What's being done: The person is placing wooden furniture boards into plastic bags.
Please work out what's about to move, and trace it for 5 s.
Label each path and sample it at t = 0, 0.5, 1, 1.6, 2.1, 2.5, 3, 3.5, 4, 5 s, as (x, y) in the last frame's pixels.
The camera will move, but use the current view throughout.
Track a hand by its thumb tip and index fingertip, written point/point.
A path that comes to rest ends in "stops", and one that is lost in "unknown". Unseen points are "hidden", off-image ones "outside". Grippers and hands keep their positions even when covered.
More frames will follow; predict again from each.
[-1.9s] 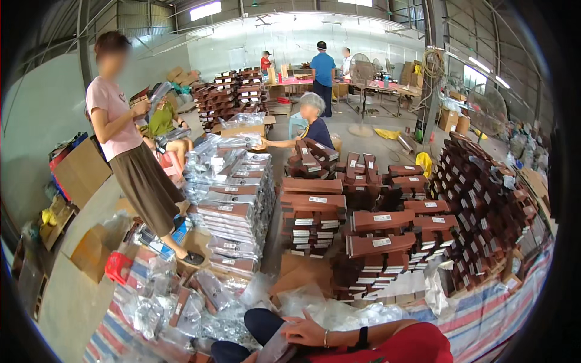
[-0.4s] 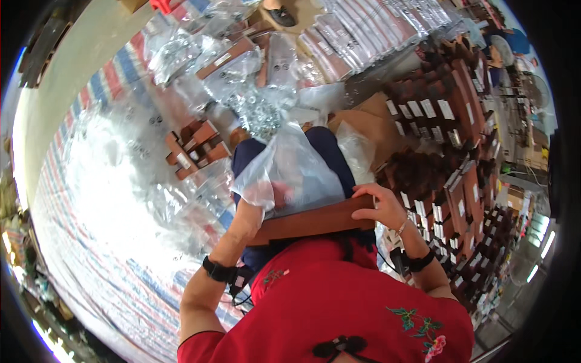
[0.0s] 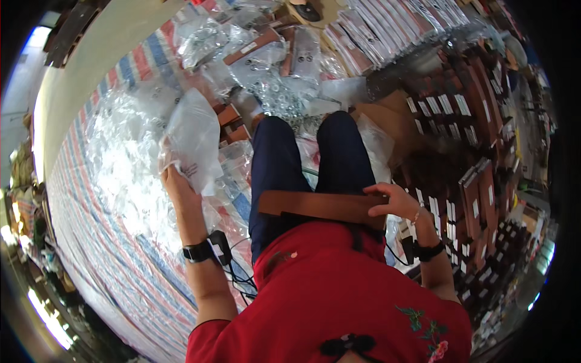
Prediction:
brown wooden board with white label: (322, 206) (302, 161) (231, 143) (214, 88) (211, 107) (214, 117) (221, 128) (221, 123) stops
clear plastic bag: (192, 141) (147, 128) hidden hidden hidden hidden hidden hidden hidden hidden
small white foam sheet: hidden (278, 196) (269, 173) hidden hidden hidden (211, 170) (222, 160) (226, 165) (287, 100)
flat clear plastic bag: (232, 171) (232, 171) (232, 171) (232, 171) (237, 185) (227, 213) hidden hidden hidden hidden
left hand: (176, 158)/(177, 145) (281, 206)/(278, 195) (258, 137)/(260, 133) (227, 185)/(215, 170) (223, 199)/(218, 189) (216, 234)/(216, 235) (218, 168)/(207, 166) (217, 145)/(204, 149) (222, 148)/(208, 155) (280, 88)/(281, 81)
right hand: (370, 214)/(367, 191) (354, 181)/(360, 153) (295, 174)/(287, 136) (260, 98)/(264, 93) (251, 133)/(258, 130) (246, 156)/(251, 154) (257, 169)/(257, 154) (257, 173)/(256, 159) (265, 144)/(263, 137) (295, 99)/(296, 87)

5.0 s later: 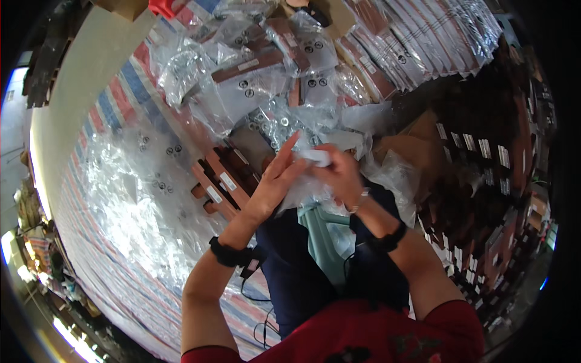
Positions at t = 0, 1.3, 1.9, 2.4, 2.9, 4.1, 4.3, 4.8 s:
bundle of brown wooden boards: (287, 44) (285, 56) (324, 233) (336, 272) (345, 289) (389, 234) (386, 225) (403, 232)
clear plastic bag with warning symbols: (309, 45) (309, 60) (323, 255) (336, 291) (348, 293) (381, 240) (381, 223) (381, 236)
left hand: (299, 162)/(298, 141) (283, 73)/(285, 75) (242, 325)/(245, 261) (286, 309)/(287, 280) (299, 322)/(293, 284) (355, 257)/(346, 239) (362, 250)/(349, 231) (271, 231)/(247, 213)
right hand: (319, 170)/(319, 149) (388, 207)/(389, 188) (413, 231)/(409, 211) (384, 291)/(380, 273) (392, 289)/(395, 264) (431, 261)/(449, 242) (420, 254)/(441, 235) (473, 256)/(479, 236)

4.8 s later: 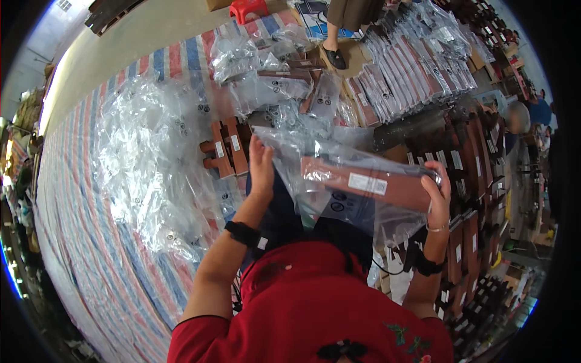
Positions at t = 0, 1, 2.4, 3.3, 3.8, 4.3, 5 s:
bundle of brown wooden boards: (368, 182) (377, 191) (323, 199) (219, 156) (281, 183) (278, 198) (279, 169)
clear plastic bag with warning symbols: (350, 186) (361, 186) (325, 196) (250, 167) (236, 175) (196, 184) hidden
thin white foam sheet: hidden hidden hidden hidden (278, 161) (281, 177) (264, 179)
left hand: (271, 149)/(258, 136) (255, 142)/(262, 143) (261, 178)/(265, 174) (186, 221)/(196, 203) (228, 212)/(232, 200) (160, 208)/(159, 200) (282, 186)/(291, 153)
right hand: (425, 179)/(427, 166) (417, 202)/(420, 195) (406, 202)/(402, 204) (278, 188)/(268, 183) (337, 174)/(319, 167) (335, 180)/(325, 173) (339, 193)/(321, 189)

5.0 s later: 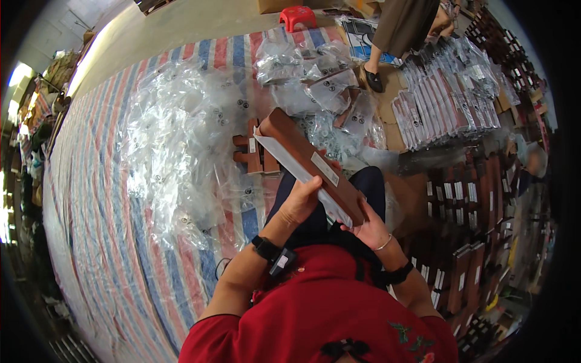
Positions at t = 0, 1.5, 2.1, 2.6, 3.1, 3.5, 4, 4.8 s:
bundle of brown wooden boards: (313, 168) (322, 185) (326, 180) (333, 170) (327, 185) (336, 182) (332, 183) (342, 188)
thin white foam sheet: (298, 174) (312, 186) (306, 204) (314, 200) (309, 202) (314, 201) (315, 203) (313, 208)
left hand: (318, 180)/(327, 155) (299, 166)/(318, 170) (316, 173)/(329, 168) (327, 175)/(345, 177) (320, 183)/(335, 174) (325, 182)/(337, 179) (332, 180)/(346, 181) (332, 190)/(341, 183)
right hand: (363, 201)/(346, 196) (349, 242)/(338, 216) (351, 230)/(351, 208) (337, 220)/(356, 193) (341, 233)/(358, 203) (351, 226)/(363, 201) (349, 224)/(347, 197) (360, 227)/(361, 200)

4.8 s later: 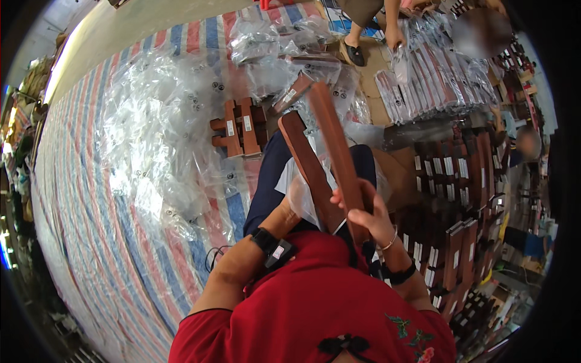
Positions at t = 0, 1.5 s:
bundle of brown wooden boards: (327, 168) (346, 153)
thin white foam sheet: (298, 191) (279, 154)
left hand: (316, 170)/(325, 162) (266, 148)/(261, 132)
right hand: (348, 211)/(348, 181) (355, 187)/(350, 162)

